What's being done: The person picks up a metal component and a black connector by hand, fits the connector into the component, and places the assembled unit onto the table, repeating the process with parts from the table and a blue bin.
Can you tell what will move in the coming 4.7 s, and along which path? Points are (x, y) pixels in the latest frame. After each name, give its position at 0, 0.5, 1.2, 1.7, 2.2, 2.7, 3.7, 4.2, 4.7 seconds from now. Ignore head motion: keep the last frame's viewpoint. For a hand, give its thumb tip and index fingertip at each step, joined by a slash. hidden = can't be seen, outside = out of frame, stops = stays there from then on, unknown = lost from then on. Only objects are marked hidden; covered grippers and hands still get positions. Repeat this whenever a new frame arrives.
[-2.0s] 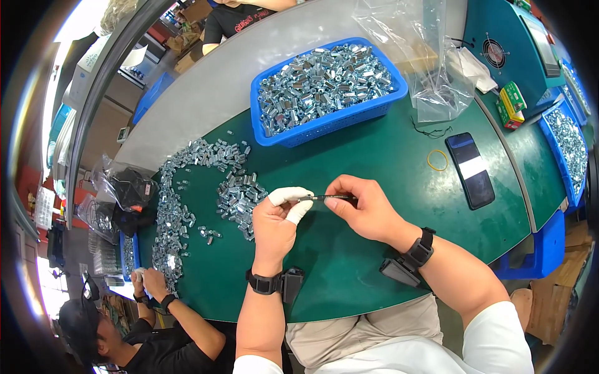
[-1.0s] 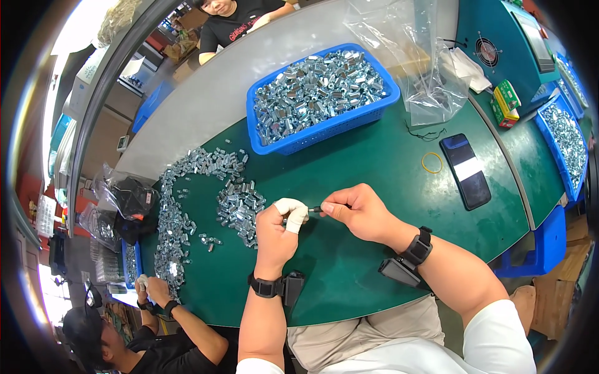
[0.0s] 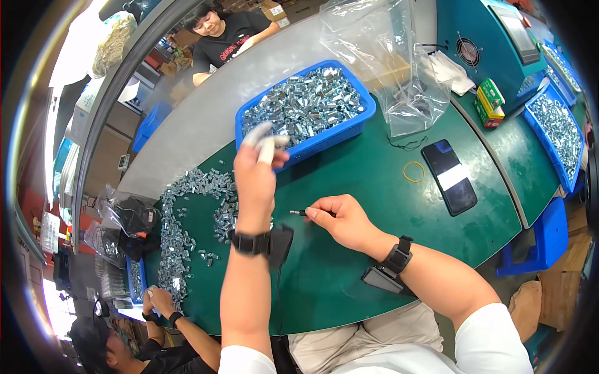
black rod connector with metal tip: (305, 213) (297, 222) (295, 225) (298, 225) (298, 228) (299, 228) (297, 230) (297, 230) (306, 210)
small silver metal component: hidden (259, 226) (274, 228) (280, 230) (282, 231) (283, 231) (283, 233) (281, 231) hidden
left hand: (270, 140)/(272, 127) (266, 228)/(262, 219) (273, 231)/(275, 225) (279, 231)/(282, 222) (280, 231)/(284, 224) (284, 234)/(285, 227) (279, 228)/(286, 233) (282, 226)/(283, 228) (281, 136)/(279, 132)
right hand: (309, 210)/(309, 219) (300, 222)/(300, 230) (299, 226)/(297, 226) (302, 226)/(300, 224) (300, 227)/(300, 228) (298, 222)/(301, 229) (301, 228)/(303, 233) (302, 227)/(301, 233) (312, 209)/(311, 212)

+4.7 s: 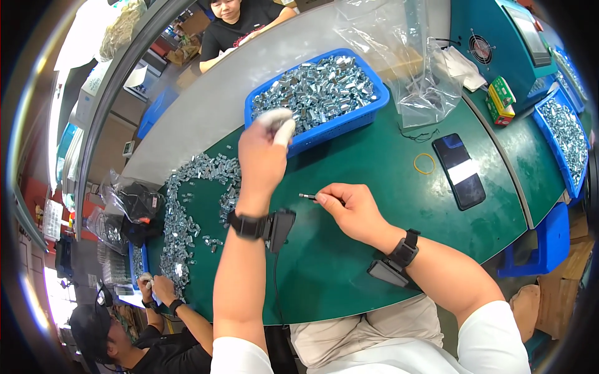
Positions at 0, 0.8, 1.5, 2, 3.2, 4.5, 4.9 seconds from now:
black rod connector with metal tip: (315, 198) (316, 203) (319, 204) (311, 212) (312, 203) (312, 208) (346, 190)
small silver metal component: hidden hidden hidden hidden (295, 202) (296, 209) (321, 192)
left hand: (293, 122)/(290, 118) (323, 97)/(317, 78) (293, 85)/(285, 72) (275, 92)/(271, 81) (287, 199)/(290, 194) (297, 209)/(297, 203) (313, 184)/(320, 188)
right hand: (322, 197)/(321, 200) (322, 201)/(322, 203) (323, 204)/(324, 207) (318, 212)/(320, 215) (314, 207)/(311, 205) (318, 205)/(320, 210) (355, 189)/(356, 191)

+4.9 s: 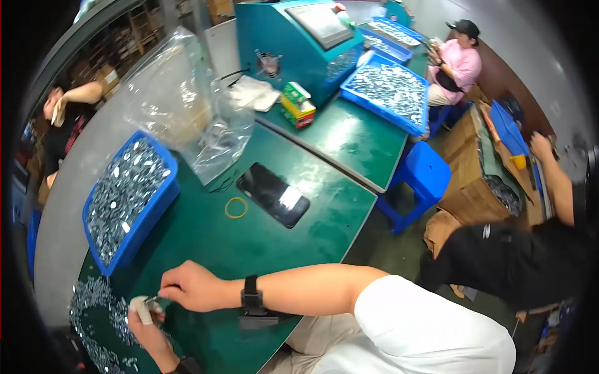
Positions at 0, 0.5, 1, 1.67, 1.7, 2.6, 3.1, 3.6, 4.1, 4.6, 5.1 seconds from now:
black rod connector with metal tip: (157, 296) (166, 292) (165, 292) (164, 292) (164, 292) (146, 316) (146, 319) (146, 319) (156, 290) (166, 282) (166, 291)
small silver metal component: (149, 302) (157, 300) (157, 299) (156, 299) (156, 299) (128, 320) hidden hidden hidden hidden hidden
small silver metal component: hidden hidden hidden hidden hidden hidden hidden hidden (151, 308) (153, 293) (161, 297)
right hand: (163, 293)/(168, 292) (171, 290)/(178, 291) (170, 288)/(178, 294) (169, 288)/(178, 294) (168, 288)/(178, 294) (147, 316)/(152, 320) (147, 318)/(153, 322) (147, 318)/(153, 323) (162, 288)/(164, 286) (171, 288)/(170, 281) (172, 292)/(175, 290)

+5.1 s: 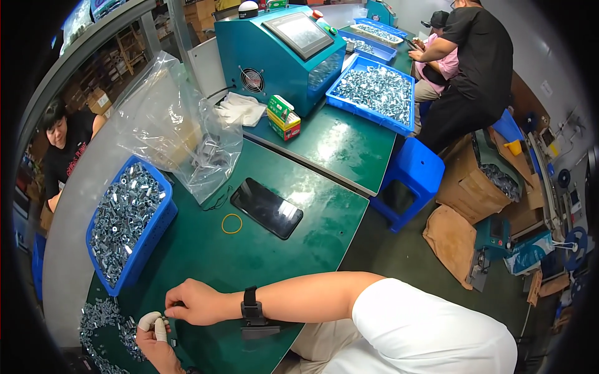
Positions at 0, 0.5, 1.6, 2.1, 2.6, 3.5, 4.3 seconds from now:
black rod connector with metal tip: (167, 314) (162, 326) (153, 338) (149, 329) (150, 329) (150, 331) (153, 338)
small silver metal component: (163, 320) (159, 332) (145, 341) hidden hidden hidden hidden
small silver metal component: hidden hidden hidden hidden hidden (132, 341) (145, 343)
left hand: (155, 318)/(156, 316) (153, 332)/(153, 327) (142, 339)/(142, 338) (97, 297)/(102, 297) (93, 314)/(93, 306) (134, 345)/(128, 336) (144, 345)/(142, 338)
right hand: (172, 314)/(175, 313) (166, 325)/(171, 326) (155, 339)/(160, 340) (151, 329)/(153, 329) (152, 331)/(155, 333) (152, 332)/(151, 329) (152, 336)/(157, 337)

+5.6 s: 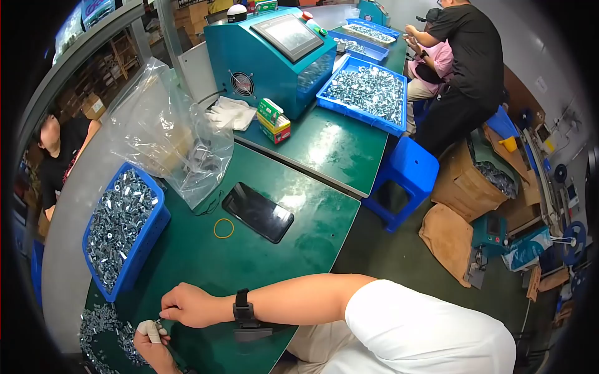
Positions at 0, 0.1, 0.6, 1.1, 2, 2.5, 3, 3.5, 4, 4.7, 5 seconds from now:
black rod connector with metal tip: (160, 319) (159, 319) (155, 325) (149, 339) (144, 316) (141, 328) (143, 340) (143, 344) (141, 343) (144, 342) (146, 341)
small silver metal component: (156, 325) (155, 326) (151, 330) (139, 343) hidden hidden hidden hidden hidden hidden hidden
loose heap of silver metal components: (127, 340) (127, 340) (127, 340) (127, 340) (127, 340) (127, 340) (138, 372) outside (147, 373) (155, 363) (154, 352)
left hand: (146, 319)/(155, 326) (146, 321)/(154, 326) (144, 328)/(149, 328) (134, 341)/(139, 341) (112, 251)/(111, 243) (114, 350)/(110, 344) (147, 364)/(129, 352) (112, 352)/(100, 347) (116, 339)/(105, 329) outside/(145, 368) (150, 353)/(134, 344)
right hand: (165, 316)/(172, 316) (164, 316)/(172, 317) (158, 321)/(167, 324) (148, 337)/(156, 342) (142, 318)/(145, 325) (142, 327)/(145, 334) (143, 338)/(147, 344) stops

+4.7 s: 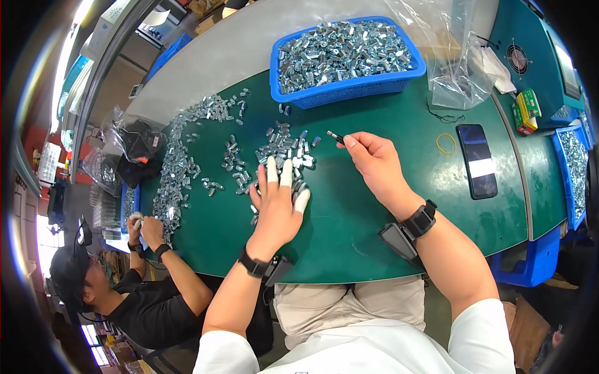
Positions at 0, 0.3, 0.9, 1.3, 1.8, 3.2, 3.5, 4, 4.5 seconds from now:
black rod connector with metal tip: (342, 139) (344, 139) (347, 136) (330, 155) (328, 158) (329, 157) (332, 156) (354, 146) (393, 139)
small silver metal component: hidden hidden (322, 147) (308, 156) (311, 159) (313, 155) (312, 157) (336, 148) (361, 140)
loose heap of silver metal components: (283, 170) (290, 162) (288, 154) stops
left hand: (306, 196)/(284, 163) (319, 155)/(308, 134) (322, 152)/(319, 148) (303, 152)/(308, 146) (309, 157)/(314, 152) (310, 156)/(313, 152) (311, 159)/(314, 150) (328, 153)/(331, 146) (354, 143)/(358, 135)

